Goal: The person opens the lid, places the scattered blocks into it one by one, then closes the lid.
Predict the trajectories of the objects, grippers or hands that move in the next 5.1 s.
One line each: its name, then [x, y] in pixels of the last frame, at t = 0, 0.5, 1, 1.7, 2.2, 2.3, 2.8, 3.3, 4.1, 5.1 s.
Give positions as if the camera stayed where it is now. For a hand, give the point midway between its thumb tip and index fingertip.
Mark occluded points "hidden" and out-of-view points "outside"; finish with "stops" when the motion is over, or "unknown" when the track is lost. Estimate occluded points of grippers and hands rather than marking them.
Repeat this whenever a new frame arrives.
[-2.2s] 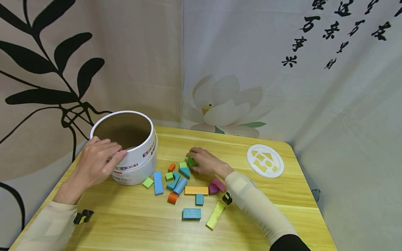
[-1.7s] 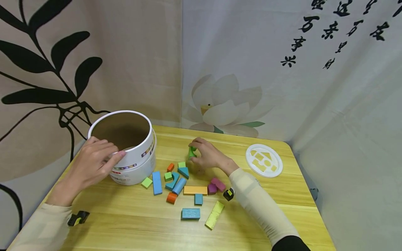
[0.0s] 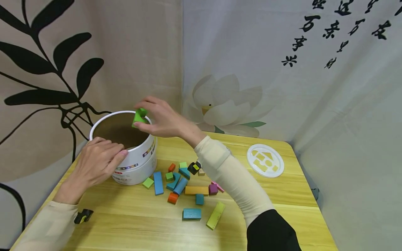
green notched block: [140, 118] [131, 128] hidden hidden hidden hidden hidden hidden hidden hidden
small natural wood cube: [202, 172] [202, 172] [202, 172] [202, 172] hidden hidden hidden [201, 160] [172, 127] [129, 124]
right hand: [133, 117] [120, 120] [131, 122] [176, 146] [190, 167] [191, 169] [196, 173] [195, 161] [165, 127] [122, 123]

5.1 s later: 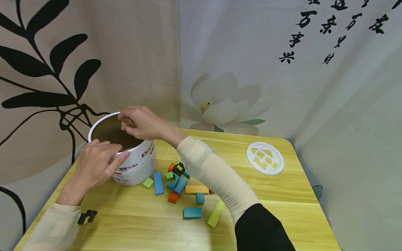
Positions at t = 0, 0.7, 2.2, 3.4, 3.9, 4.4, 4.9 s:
purple block: [213, 188] [213, 188] [213, 188] [204, 165] [182, 146] [156, 127] [133, 121]
right hand: [119, 123] [133, 131] [208, 190] [199, 167] [177, 147] [150, 128] [127, 121]

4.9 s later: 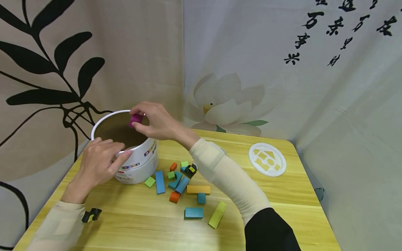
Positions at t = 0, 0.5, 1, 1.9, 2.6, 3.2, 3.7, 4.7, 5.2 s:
purple block: [136, 120] [129, 124] hidden hidden hidden hidden hidden hidden hidden
pink rectangular block: [222, 185] [222, 185] [222, 185] [222, 185] [222, 185] [221, 183] [222, 183] [195, 149] [176, 133]
right hand: [130, 120] [121, 123] [126, 124] [187, 156] [213, 179] [217, 184] [219, 184] [193, 151] [173, 135]

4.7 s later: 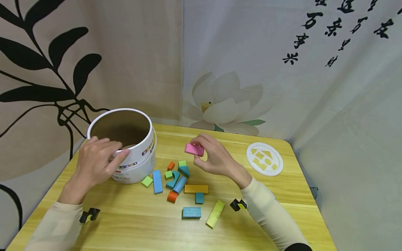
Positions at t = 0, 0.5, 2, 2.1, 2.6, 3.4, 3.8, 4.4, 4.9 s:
pink rectangular block: [195, 149] [176, 133] [127, 124] [130, 141] hidden hidden hidden hidden hidden
right hand: [191, 151] [172, 134] [124, 122] [122, 122] [130, 127] [175, 155] [181, 165] [180, 170] [182, 172]

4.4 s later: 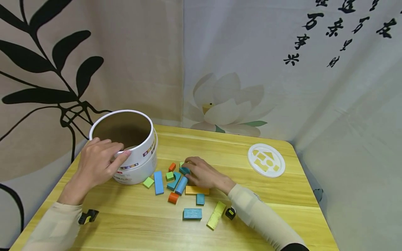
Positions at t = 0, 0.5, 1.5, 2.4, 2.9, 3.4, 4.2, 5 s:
teal triangular block: [185, 170] [188, 172] [181, 146] [137, 127] [125, 122] hidden hidden hidden
right hand: [181, 171] [183, 173] [176, 148] [132, 127] [121, 122] [120, 126] [148, 136] [176, 170]

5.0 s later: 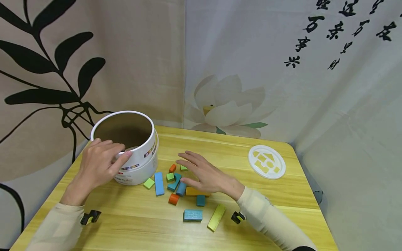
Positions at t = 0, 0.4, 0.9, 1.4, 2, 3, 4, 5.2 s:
light blue cylinder block: [182, 188] [182, 188] [181, 190] [181, 191] [184, 184] [177, 142] [138, 121] hidden
right hand: [176, 171] [178, 185] [178, 192] [177, 191] [180, 185] [172, 143] [132, 121] [148, 134]

